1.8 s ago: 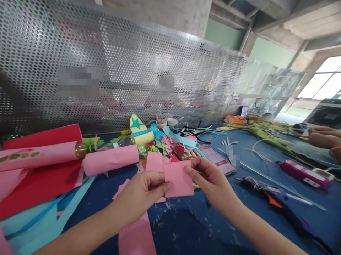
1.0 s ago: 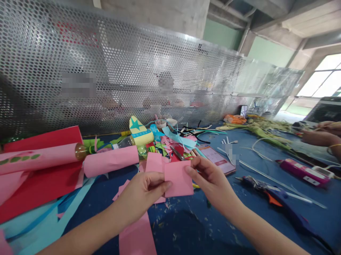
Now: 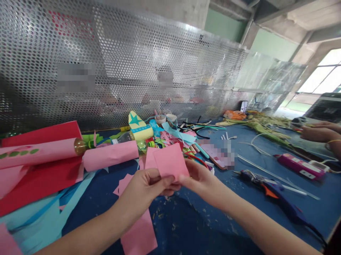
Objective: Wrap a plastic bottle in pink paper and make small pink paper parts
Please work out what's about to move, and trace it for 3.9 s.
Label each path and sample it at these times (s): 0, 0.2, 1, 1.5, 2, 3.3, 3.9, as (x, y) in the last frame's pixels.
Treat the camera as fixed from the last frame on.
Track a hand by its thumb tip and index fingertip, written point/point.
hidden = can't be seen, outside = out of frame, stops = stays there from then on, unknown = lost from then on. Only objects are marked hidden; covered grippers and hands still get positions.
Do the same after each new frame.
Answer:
small pink paper sheet: (172, 164) (171, 163) (171, 161) (176, 184) (161, 161) (166, 182) (177, 173)
left hand: (182, 180)/(179, 183) (183, 180)/(175, 187) (177, 174)/(177, 177) (168, 164)/(165, 171) (159, 155)/(155, 161) (168, 164)/(164, 169) (182, 187)/(183, 187)
right hand: (175, 175)/(172, 170) (167, 185)/(165, 181) (173, 175)/(174, 169) (175, 186)/(176, 160) (171, 189)/(174, 186) (179, 187)/(166, 173) (175, 172)/(183, 169)

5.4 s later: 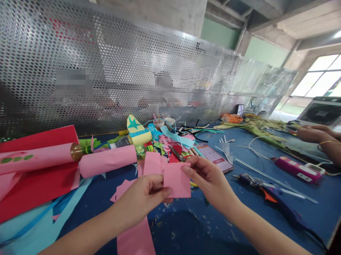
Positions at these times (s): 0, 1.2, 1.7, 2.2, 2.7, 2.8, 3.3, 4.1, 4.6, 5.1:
small pink paper sheet: (177, 180) (162, 166) (163, 164) (163, 165) (189, 143) (177, 157) (166, 170) (169, 169) (171, 172) (176, 177)
left hand: (181, 192)/(168, 199) (177, 185)/(171, 186) (179, 177)/(177, 176) (176, 181)/(173, 180) (160, 164)/(159, 164) (156, 157)/(161, 163) (164, 168)/(164, 167) (162, 167)/(160, 172) (166, 171)/(165, 178) (169, 180)/(164, 188)
right hand: (183, 167)/(184, 170) (166, 186)/(165, 188) (175, 171)/(177, 188) (171, 175)/(170, 188) (191, 154)/(188, 163) (186, 161)/(186, 170) (176, 171)/(180, 174) (181, 164)/(185, 169) (180, 163)/(182, 168) (181, 172)/(169, 176)

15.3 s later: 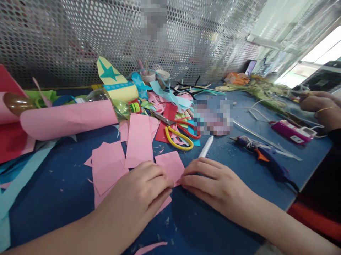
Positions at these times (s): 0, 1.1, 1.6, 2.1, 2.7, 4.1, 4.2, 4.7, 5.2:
left hand: (167, 186)/(173, 192) (156, 187)/(167, 192) (152, 190)/(165, 194) (155, 188)/(161, 195) (155, 185)/(164, 195) (163, 186)/(167, 195) (164, 185)/(166, 196) (165, 184)/(169, 197) (169, 185)/(171, 194)

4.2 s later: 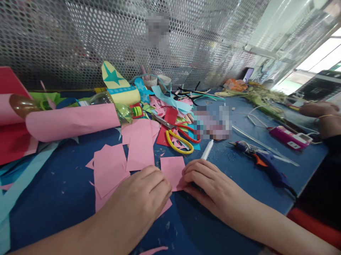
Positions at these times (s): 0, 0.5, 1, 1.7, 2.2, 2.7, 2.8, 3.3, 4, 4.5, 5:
left hand: (165, 188)/(167, 199) (167, 187)/(170, 200) (171, 188)/(172, 198) (163, 190)/(170, 197) (169, 186)/(172, 197) (167, 186)/(174, 194) (168, 185)/(175, 194) (167, 185)/(173, 196) (172, 186)/(175, 194) (172, 186)/(174, 196) (170, 185)/(173, 196)

